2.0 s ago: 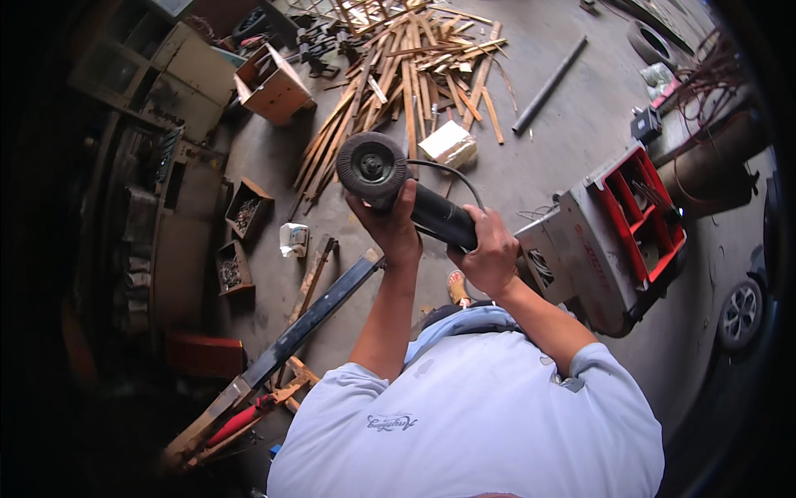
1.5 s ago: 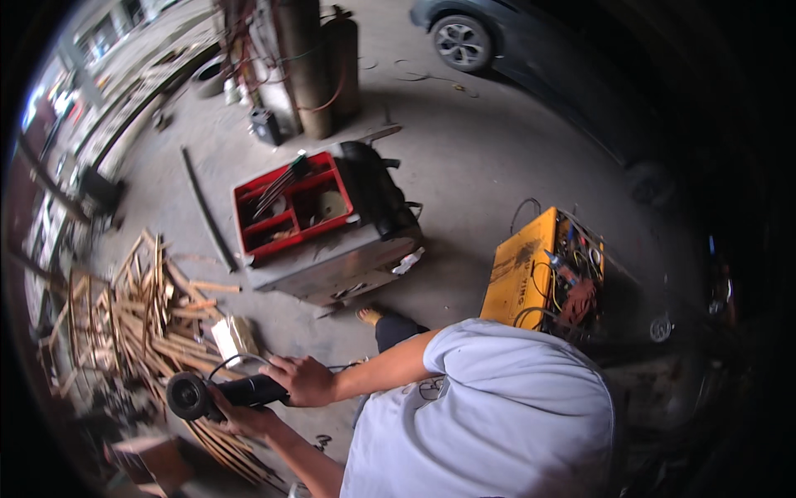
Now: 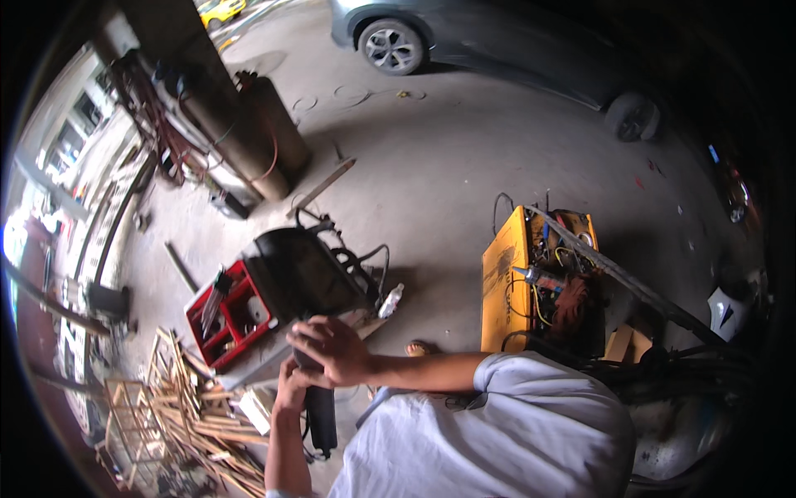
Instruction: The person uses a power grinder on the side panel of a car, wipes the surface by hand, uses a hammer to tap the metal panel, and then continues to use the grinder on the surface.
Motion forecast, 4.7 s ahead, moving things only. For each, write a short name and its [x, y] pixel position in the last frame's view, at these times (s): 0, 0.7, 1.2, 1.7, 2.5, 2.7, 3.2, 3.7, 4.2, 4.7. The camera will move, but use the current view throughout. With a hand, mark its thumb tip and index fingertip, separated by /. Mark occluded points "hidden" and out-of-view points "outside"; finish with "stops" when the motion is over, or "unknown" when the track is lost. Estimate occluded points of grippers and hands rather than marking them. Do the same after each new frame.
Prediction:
angle grinder: [318, 396] [311, 405] [326, 388] [383, 250] [436, 127] [441, 99] [445, 69] [424, 47] [378, 55] [372, 68]
black power cord plug: hidden hidden hidden hidden [482, 117] [454, 107] [456, 70] [454, 37] [433, 30] [415, 61]
left hand: [316, 374]/[317, 353] [319, 384]/[329, 361] [325, 381]/[339, 357] [396, 241]/[401, 218] [437, 127]/[449, 124] [439, 98]/[449, 95] [449, 70]/[452, 69] [428, 46]/[429, 48] [373, 53]/[375, 55] [369, 66]/[369, 71]
right hand: [298, 376]/[291, 333] [292, 401]/[287, 339] [349, 385]/[362, 340] [374, 315]/[365, 293] [518, 126]/[514, 126] [484, 114]/[480, 114] [462, 79]/[464, 73] [457, 40]/[455, 38] [432, 30]/[433, 28] [403, 46]/[405, 47]

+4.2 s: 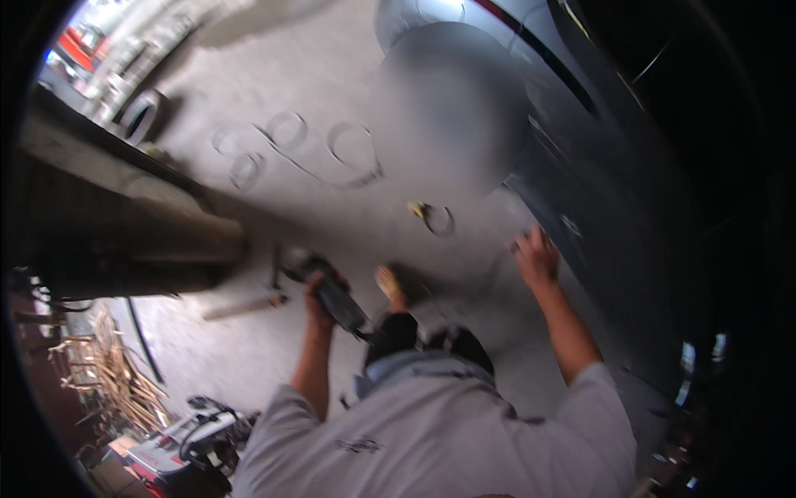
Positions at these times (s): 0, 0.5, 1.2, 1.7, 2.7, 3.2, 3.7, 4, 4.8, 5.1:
angle grinder: [326, 289] [310, 297] [349, 247] [356, 231] [390, 195] [531, 201] [555, 308] [575, 319] [562, 318] [561, 317]
black power cord plug: [516, 247] [457, 216] [417, 196] [421, 205] [409, 202] [409, 202] [409, 202] [409, 202] hidden hidden
left hand: [318, 278]/[329, 269] [305, 292]/[310, 283] [342, 244]/[340, 244] [351, 229]/[355, 228] [398, 208]/[395, 206] [483, 226]/[480, 200] [522, 314]/[539, 287] [545, 319]/[563, 303] [552, 249]/[572, 245] [581, 261]/[590, 273]
right hand: [515, 246]/[521, 241] [449, 190]/[452, 191] [411, 193]/[412, 192] [415, 203]/[418, 200] [389, 193]/[372, 191] [538, 193]/[526, 188] [557, 300]/[551, 298] [579, 316]/[574, 314] [566, 313]/[563, 315] [566, 315]/[564, 314]

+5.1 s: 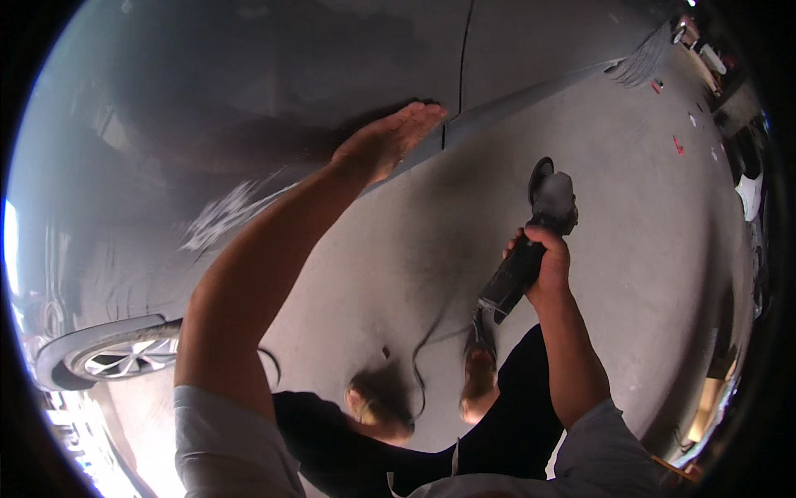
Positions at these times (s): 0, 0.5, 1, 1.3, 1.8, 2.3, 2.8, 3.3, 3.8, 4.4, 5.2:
angle grinder: [532, 243] [524, 230] [519, 230] [523, 232] [516, 229] [512, 220] [511, 214] [454, 215] [398, 223] [395, 217] [397, 213]
left hand: [396, 140]/[433, 119] [270, 201]/[306, 177] [358, 151]/[369, 149] [249, 193]/[294, 174] [346, 172]/[372, 130] [433, 124]/[452, 73] [346, 165]/[370, 125] [460, 322]/[425, 264] [429, 304]/[398, 267] [423, 303]/[394, 262] [424, 300]/[392, 256]
right hand: [531, 229]/[527, 229] [522, 212]/[517, 212] [518, 209]/[508, 212] [526, 209]/[515, 209] [514, 212]/[504, 212] [506, 207]/[501, 209] [502, 201]/[499, 202] [437, 233]/[439, 232] [371, 258]/[395, 218] [370, 250]/[395, 216] [369, 248]/[393, 208]

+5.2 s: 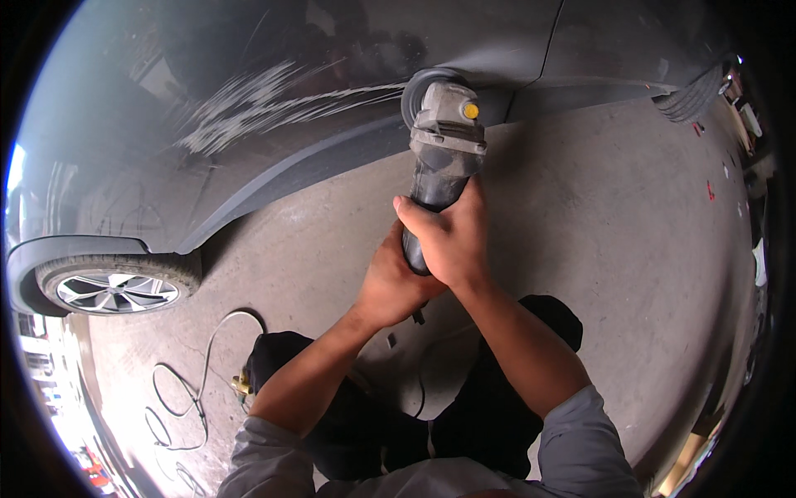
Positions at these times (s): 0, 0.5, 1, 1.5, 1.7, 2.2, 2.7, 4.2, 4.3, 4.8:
angle grinder: [440, 168] [446, 163] [450, 165] [451, 167] [442, 166] [436, 166] [453, 154] [432, 170] [431, 166] [454, 162]
left hand: [451, 277]/[421, 222] [451, 273]/[424, 222] [451, 271]/[427, 218] [449, 271]/[429, 222] [445, 270]/[429, 223] [443, 266]/[429, 226] [445, 241]/[433, 215] [434, 260]/[423, 229] [439, 259]/[428, 225] [449, 254]/[438, 222]
right hand: [402, 199]/[436, 162] [407, 191]/[440, 159] [416, 187]/[441, 157] [412, 190]/[450, 168] [408, 196]/[446, 173] [404, 198]/[444, 172] [415, 193]/[432, 161] [389, 200]/[424, 169] [395, 199]/[431, 165] [411, 193]/[447, 160]

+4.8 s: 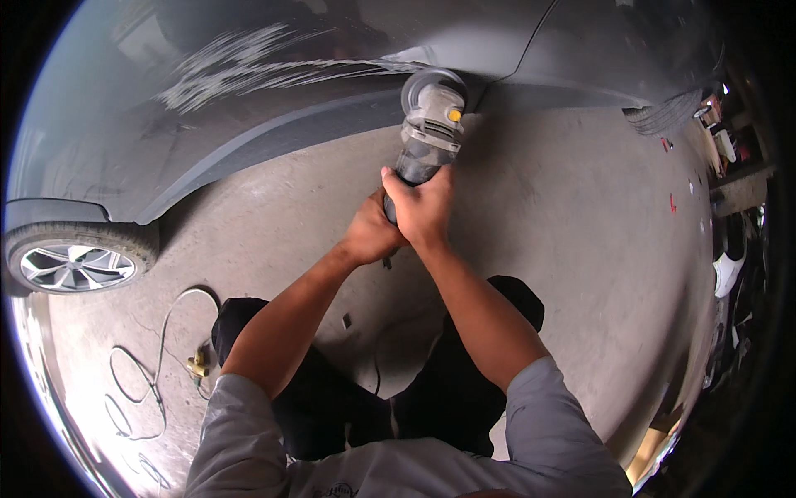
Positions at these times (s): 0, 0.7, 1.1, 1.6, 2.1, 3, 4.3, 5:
angle grinder: [428, 144] [439, 134] [437, 138] [424, 134] [423, 130] [431, 143] [432, 131] [434, 127]
left hand: [416, 232]/[406, 201] [431, 226]/[412, 186] [427, 234]/[403, 192] [420, 240]/[400, 199] [416, 236]/[398, 196] [416, 240]/[405, 203] [426, 239]/[410, 201] [426, 237]/[411, 200]
right hand: [386, 169]/[422, 142] [397, 163]/[428, 134] [396, 161]/[416, 145] [386, 162]/[422, 135] [387, 156]/[422, 132] [395, 161]/[428, 142] [397, 155]/[431, 137] [401, 153]/[433, 138]

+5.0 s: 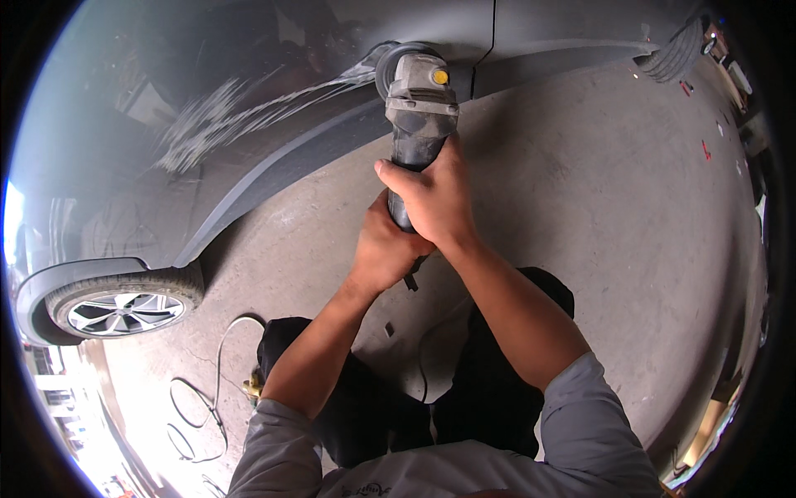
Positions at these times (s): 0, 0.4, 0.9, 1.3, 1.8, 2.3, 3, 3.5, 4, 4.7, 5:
angle grinder: [418, 127] [433, 137] [436, 131] [444, 129] [447, 125] [452, 122] [462, 123] [458, 117] [470, 126] [453, 134] [453, 134]
left hand: [434, 241]/[415, 205] [438, 243]/[421, 206] [442, 238]/[427, 202] [445, 233]/[433, 197] [452, 231]/[438, 194] [457, 227]/[443, 190] [465, 223]/[451, 188] [469, 217]/[452, 182] [470, 220]/[449, 192] [468, 233]/[443, 205] [469, 231]/[446, 204]
right hand: [385, 162]/[420, 138] [394, 164]/[429, 140] [404, 158]/[429, 128] [407, 155]/[438, 133] [413, 152]/[444, 129] [419, 150]/[451, 128] [428, 145]/[460, 126] [429, 144]/[460, 123] [438, 144]/[459, 121] [425, 161]/[438, 141] [426, 159]/[441, 139]

